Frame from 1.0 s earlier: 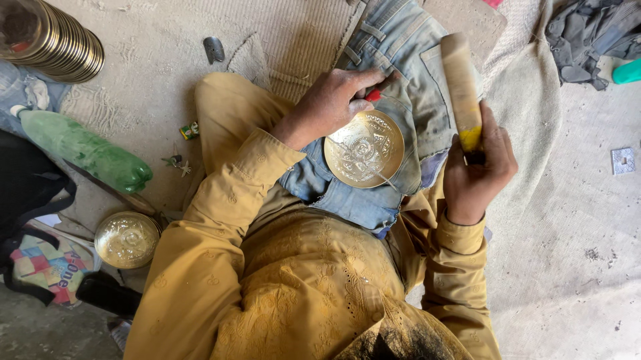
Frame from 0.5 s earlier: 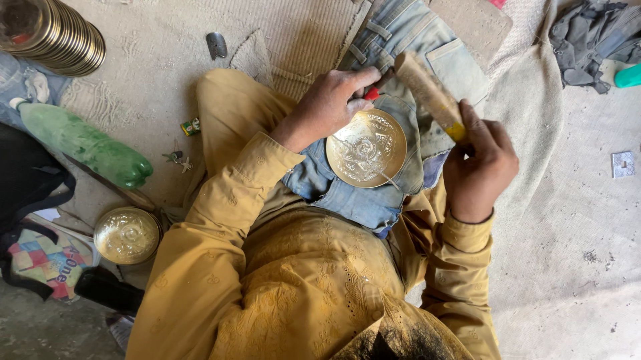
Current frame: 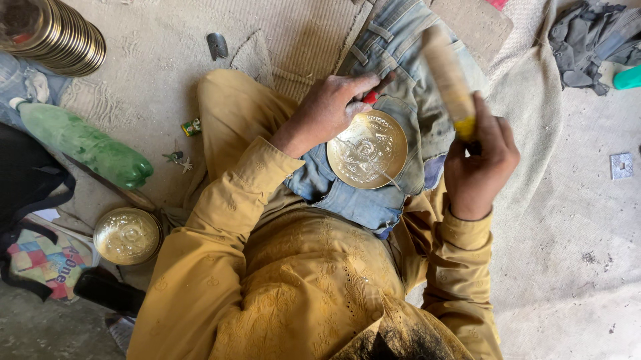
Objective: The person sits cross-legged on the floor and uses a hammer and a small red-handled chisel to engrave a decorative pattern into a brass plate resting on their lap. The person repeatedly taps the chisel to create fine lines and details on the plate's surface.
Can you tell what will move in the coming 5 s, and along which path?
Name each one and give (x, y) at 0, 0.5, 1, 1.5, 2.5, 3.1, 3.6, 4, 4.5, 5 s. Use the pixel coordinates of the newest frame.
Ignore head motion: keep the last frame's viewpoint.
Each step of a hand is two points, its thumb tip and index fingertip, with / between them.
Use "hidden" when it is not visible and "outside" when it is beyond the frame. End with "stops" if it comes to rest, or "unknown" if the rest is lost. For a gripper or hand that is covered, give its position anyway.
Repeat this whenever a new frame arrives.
wooden mallet with yellow band: (451, 85) (426, 93) (412, 91) (421, 79) (417, 66) (414, 63) (386, 86) (406, 143) (439, 140) (447, 137)
red-handled chisel: (372, 96) (362, 97) (356, 98) (354, 97) (345, 102) (341, 102) (316, 102) (312, 98) (386, 114) (397, 116)
left hand: (372, 106)/(376, 87) (362, 106)/(369, 79) (357, 109)/(360, 83) (355, 110)/(359, 87) (348, 113)/(341, 100) (346, 114)/(338, 101) (324, 103)/(314, 98) (321, 101)/(313, 94) (392, 119)/(394, 104) (393, 125)/(414, 102)
right hand: (472, 134)/(478, 93) (465, 123)/(458, 98) (460, 124)/(446, 94) (464, 117)/(457, 80) (464, 120)/(458, 73) (464, 110)/(452, 64) (389, 125)/(410, 89) (401, 171)/(420, 144) (420, 172)/(441, 151) (457, 180)/(470, 146)

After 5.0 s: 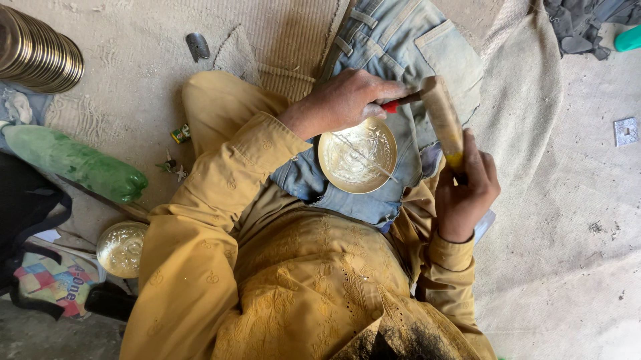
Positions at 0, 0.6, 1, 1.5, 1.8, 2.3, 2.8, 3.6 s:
wooden mallet with yellow band: (444, 124) (446, 119) (445, 114) (480, 102) (441, 107) (480, 91) (431, 99) (433, 84)
red-handled chisel: (391, 106) (389, 102) (388, 100) (384, 99) (381, 100) (376, 97) (369, 95) (360, 95)
left hand: (387, 116)/(407, 91) (385, 117)/(405, 85) (381, 114)/(395, 89) (381, 112)/(398, 80) (379, 113)/(391, 89) (371, 110)/(379, 89) (368, 109)/(374, 88) (360, 109)/(361, 92)
right hand: (458, 166)/(469, 132) (458, 158)/(469, 127) (457, 154)/(466, 121) (456, 142)/(489, 113) (455, 149)/(463, 114) (460, 135)/(492, 105) (457, 137)/(454, 100) (462, 114)/(458, 88)

